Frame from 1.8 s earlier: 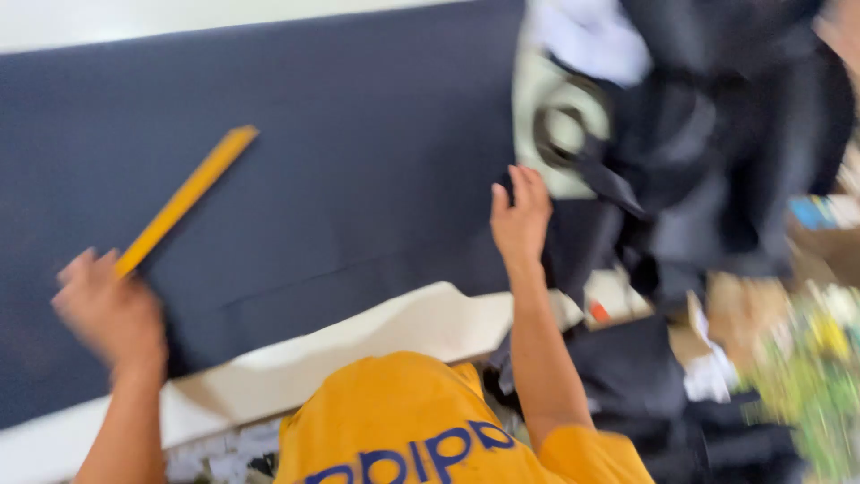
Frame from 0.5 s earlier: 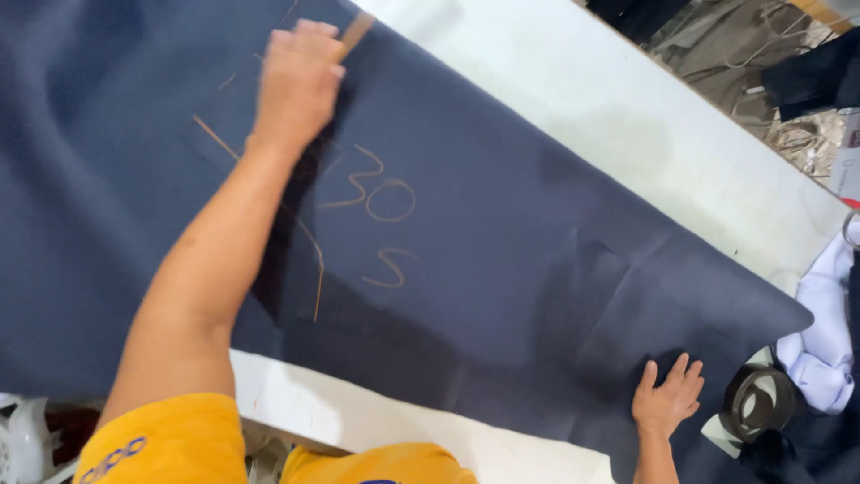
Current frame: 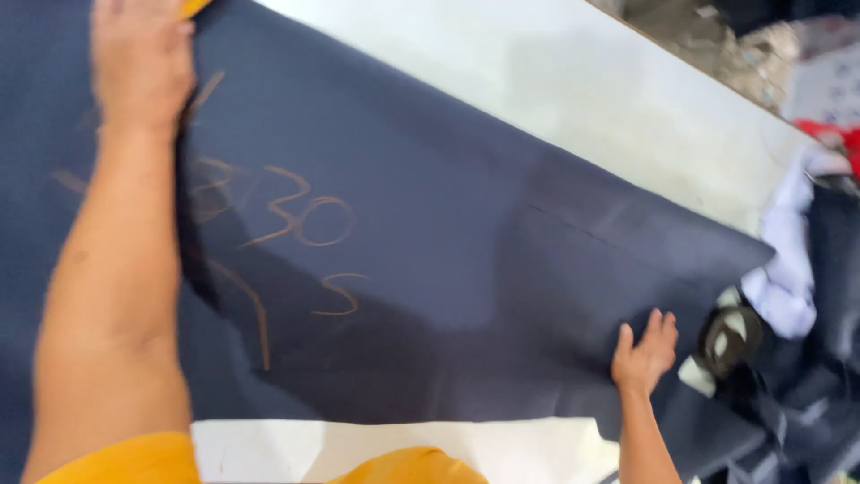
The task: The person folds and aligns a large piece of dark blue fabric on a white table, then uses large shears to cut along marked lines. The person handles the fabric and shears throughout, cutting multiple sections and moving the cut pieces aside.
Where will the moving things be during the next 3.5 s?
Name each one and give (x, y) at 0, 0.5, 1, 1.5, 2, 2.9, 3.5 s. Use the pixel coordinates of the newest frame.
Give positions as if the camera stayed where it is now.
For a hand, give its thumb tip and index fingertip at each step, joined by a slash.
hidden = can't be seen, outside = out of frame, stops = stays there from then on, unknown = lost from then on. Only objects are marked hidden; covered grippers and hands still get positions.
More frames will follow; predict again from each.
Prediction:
large dark blue fabric: (390, 242) (500, 274) (577, 295) (577, 295) (577, 295) (566, 316) (443, 254)
yellow wooden ruler: (193, 7) (351, 98) (536, 369) (692, 327) (736, 336) stops
left hand: (188, 29)/(184, 7) (337, 177)/(349, 170) (510, 433)/(504, 436) (551, 444)/(549, 416) (541, 427)/(538, 405) (676, 467)/(674, 419) (468, 442)/(466, 414)
right hand: (627, 327)/(658, 311) (626, 320)/(663, 308) (687, 435)/(667, 388) (720, 400)/(711, 397) (724, 481)/(738, 474) (665, 433)/(699, 430) outside

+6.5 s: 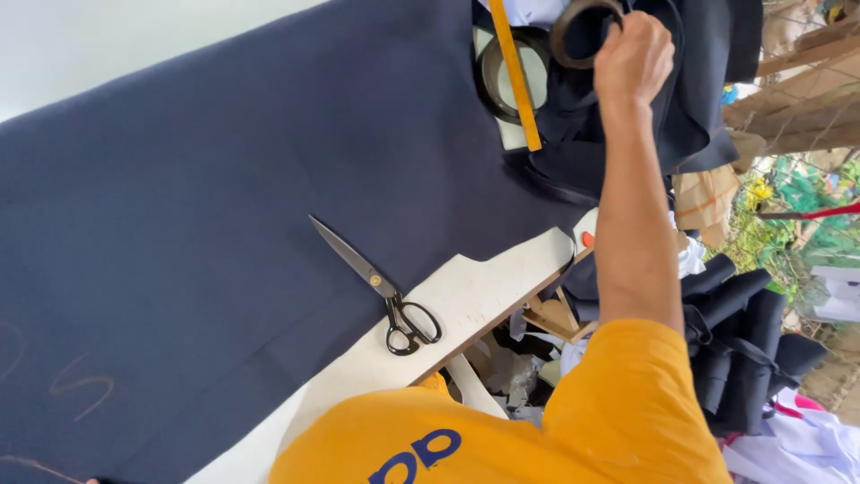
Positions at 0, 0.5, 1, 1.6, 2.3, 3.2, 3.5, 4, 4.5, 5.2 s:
large black-handled shears: (379, 284) (379, 284) (383, 302) (361, 311) outside outside outside outside outside outside
small metal ring weight: (587, 32) (220, 273) (223, 251) stops
right hand: (613, 32)/(617, 47) (237, 248)/(256, 252) (382, 311)/(387, 280) (405, 346)/(407, 300) outside outside outside outside outside outside

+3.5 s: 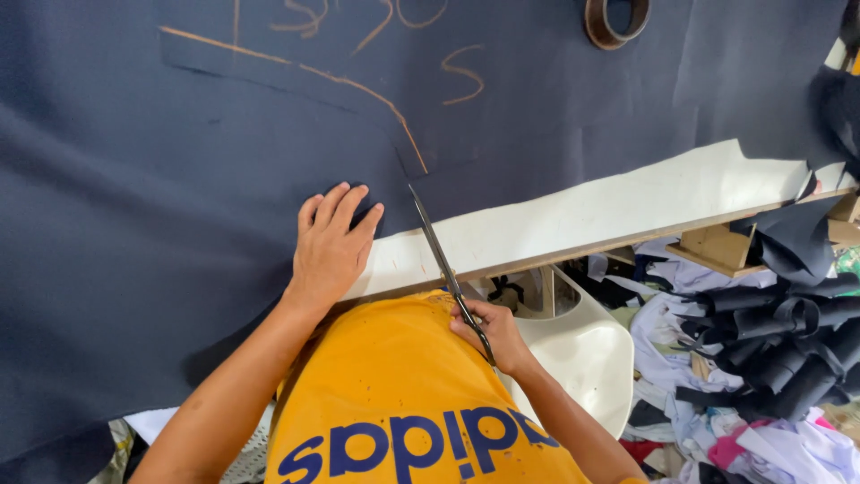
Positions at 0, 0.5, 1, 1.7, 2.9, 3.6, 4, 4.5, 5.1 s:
large black-handled shears: (449, 273) (450, 271) (452, 271) (442, 259) (433, 173) (415, 132) (375, 116) (328, 107) (262, 91)
right hand: (446, 324)/(450, 313) (456, 317)/(455, 312) (456, 317)/(456, 308) (434, 307)/(436, 300) (471, 218)/(472, 214) (469, 169)/(469, 162) (438, 152)/(439, 145) (396, 141)/(403, 136) (348, 125)/(360, 120)

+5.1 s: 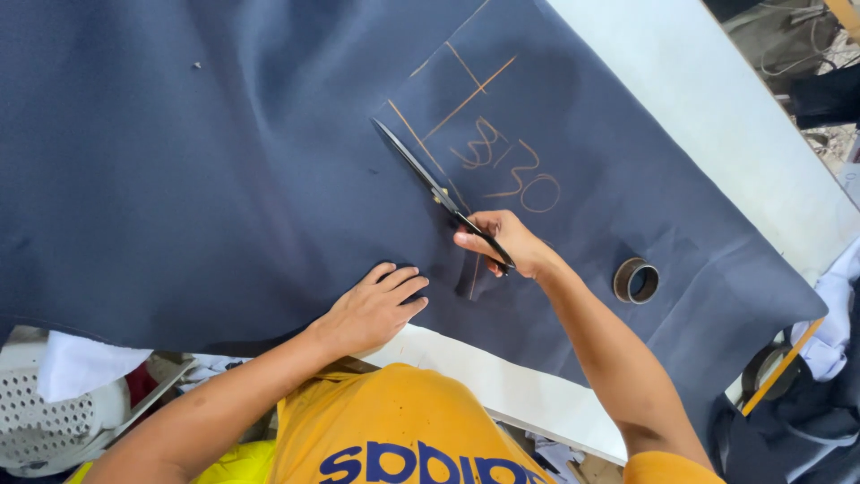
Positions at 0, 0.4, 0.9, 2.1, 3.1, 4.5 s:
large dark blue fabric: (490, 195) (490, 195) (491, 186) (493, 206) (510, 221) (510, 221)
large black-handled shears: (441, 195) (433, 196) (429, 199) (319, 180) (342, 131) (437, 33)
left hand: (409, 310)/(423, 304) (414, 314)/(424, 305) (342, 150)/(359, 125) (332, 119)/(357, 99) (325, 125)/(350, 105) (318, 116)/(344, 98)
right hand: (457, 240)/(461, 240) (443, 244)/(451, 240) (442, 258)/(444, 237) (284, 200)/(272, 226) (304, 135)/(289, 165) (412, 25)/(386, 66)

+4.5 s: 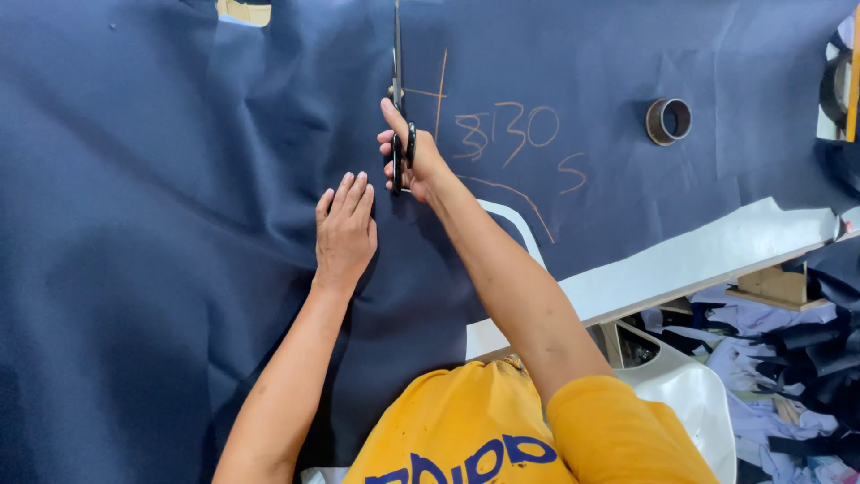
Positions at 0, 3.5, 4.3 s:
large black-handled shears: (398, 91) (746, 234) (827, 249)
left hand: (365, 210)/(372, 185) (551, 219)/(544, 202) (775, 190)/(785, 176)
right hand: (382, 104)/(379, 140) (748, 268)/(745, 262) (818, 269)/(809, 270)

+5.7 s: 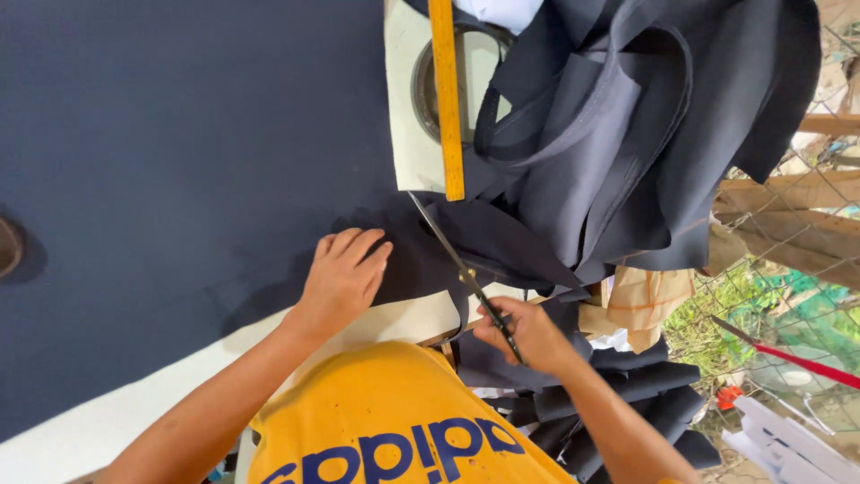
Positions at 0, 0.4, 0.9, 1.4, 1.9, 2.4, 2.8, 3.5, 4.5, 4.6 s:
large black-handled shears: (468, 276) (502, 215) (503, 260) (490, 358) (457, 370) (453, 361) (493, 384) (589, 235) (493, 84) (501, 68)
left hand: (383, 264)/(392, 248) (406, 286)/(411, 268) (404, 286)/(412, 269) (437, 242)/(474, 207) (331, 315)/(344, 302) (355, 332)/(365, 317) (363, 331)/(372, 309) (349, 292)/(330, 253) (347, 143)/(346, 120) (350, 143)/(346, 118)
right hand: (475, 332)/(478, 315) (540, 271)/(547, 239) (519, 322)/(522, 295) (491, 412)/(493, 398) (464, 419)/(460, 405) (454, 408)/(451, 388) (506, 441)/(506, 413) (649, 303)/(638, 265) (540, 146)/(548, 112) (546, 121)/(553, 94)

